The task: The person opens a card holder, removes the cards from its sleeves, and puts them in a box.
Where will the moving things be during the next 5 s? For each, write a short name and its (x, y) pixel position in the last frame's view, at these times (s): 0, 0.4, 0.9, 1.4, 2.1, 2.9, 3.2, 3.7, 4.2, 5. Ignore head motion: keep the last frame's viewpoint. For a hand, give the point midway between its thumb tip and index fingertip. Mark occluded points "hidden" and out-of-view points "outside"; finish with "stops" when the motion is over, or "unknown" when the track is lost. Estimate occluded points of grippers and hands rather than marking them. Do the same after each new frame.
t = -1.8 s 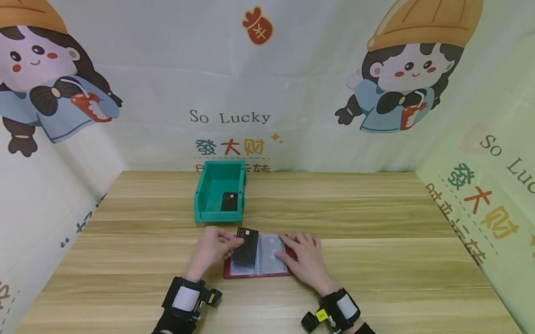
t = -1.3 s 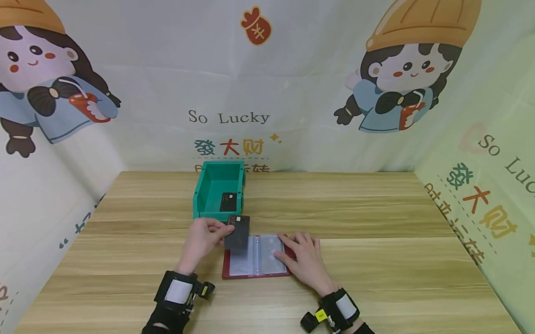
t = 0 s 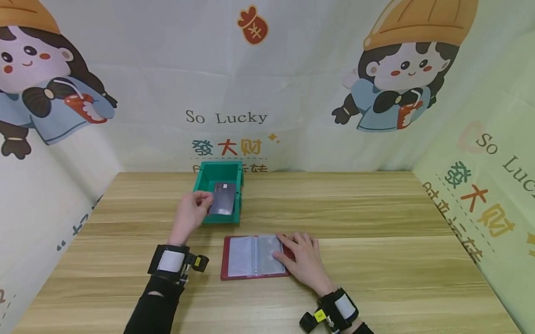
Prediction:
left hand: (211, 195) (207, 189) (215, 192) (218, 195) (223, 201) (226, 203) (223, 200) (237, 214) (252, 242) (253, 241)

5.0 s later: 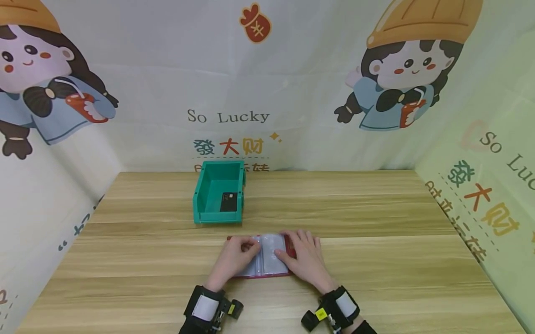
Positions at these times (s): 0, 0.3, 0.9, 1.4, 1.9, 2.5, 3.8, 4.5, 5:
left hand: (255, 241) (255, 241) (254, 238) (256, 232) (246, 236) (233, 234) (254, 245) stops
right hand: (271, 237) (273, 241) (273, 240) (261, 249) (267, 245) (270, 240) stops

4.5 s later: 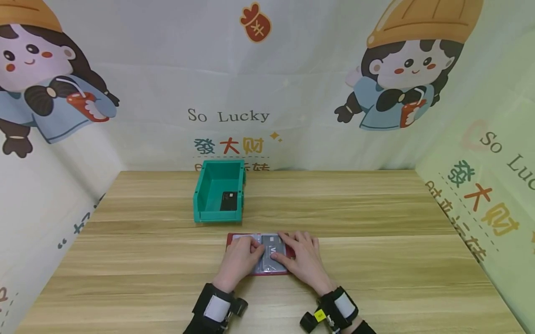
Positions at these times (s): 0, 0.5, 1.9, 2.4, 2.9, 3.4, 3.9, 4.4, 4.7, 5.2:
black VIP card: (273, 252) (273, 253) (267, 252) (265, 251) (255, 250) (239, 236) (228, 215) (222, 204) (223, 195) (227, 193)
left hand: (257, 244) (257, 244) (254, 241) (253, 241) (246, 239) (229, 226) (216, 209) (210, 193) (211, 188) (215, 187)

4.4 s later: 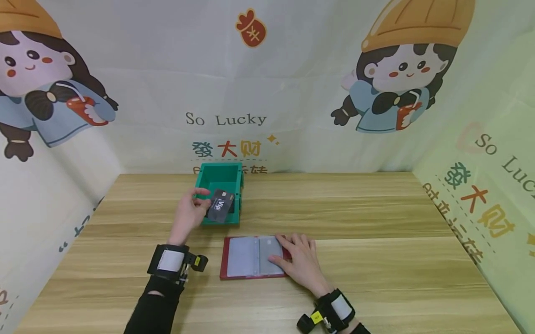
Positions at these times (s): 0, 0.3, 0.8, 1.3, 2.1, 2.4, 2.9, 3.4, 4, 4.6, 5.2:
black VIP card: (220, 206) (221, 198) (225, 196) (227, 198) (228, 201) stops
left hand: (208, 195) (209, 191) (213, 190) (217, 193) (223, 200) (223, 202) (225, 200) (244, 234) (252, 244) (255, 236) (234, 242)
right hand: (266, 240) (266, 240) (266, 240) (266, 240) (266, 241) (266, 240) (267, 239) (266, 239) (269, 241) (258, 250) (265, 244)

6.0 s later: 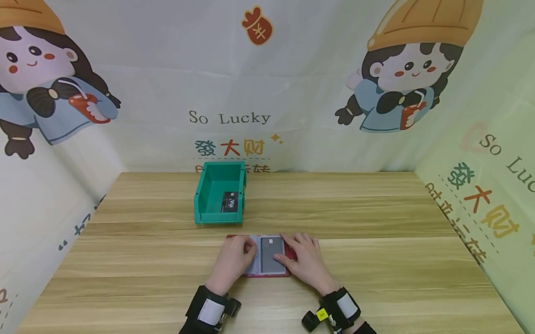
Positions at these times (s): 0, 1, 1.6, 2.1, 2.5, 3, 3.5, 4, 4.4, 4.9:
black chip card: (273, 254) (270, 254) (267, 253) (261, 254) (249, 249) (234, 228) (221, 200) (226, 196) (229, 199) (230, 200)
left hand: (249, 243) (256, 244) (254, 244) (249, 245) (239, 239) (224, 218) (210, 191) (216, 184) (222, 189) (223, 194)

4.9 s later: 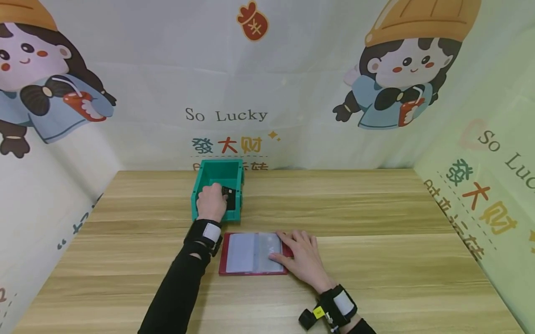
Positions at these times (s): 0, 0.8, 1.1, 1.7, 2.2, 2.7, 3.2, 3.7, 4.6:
left hand: (221, 192) (222, 195) (223, 192) (247, 235) (251, 242) (251, 240) (254, 233) (242, 235) (247, 242)
right hand: (267, 239) (267, 239) (267, 238) (266, 238) (267, 237) (270, 237) (257, 248) (264, 241) (269, 237)

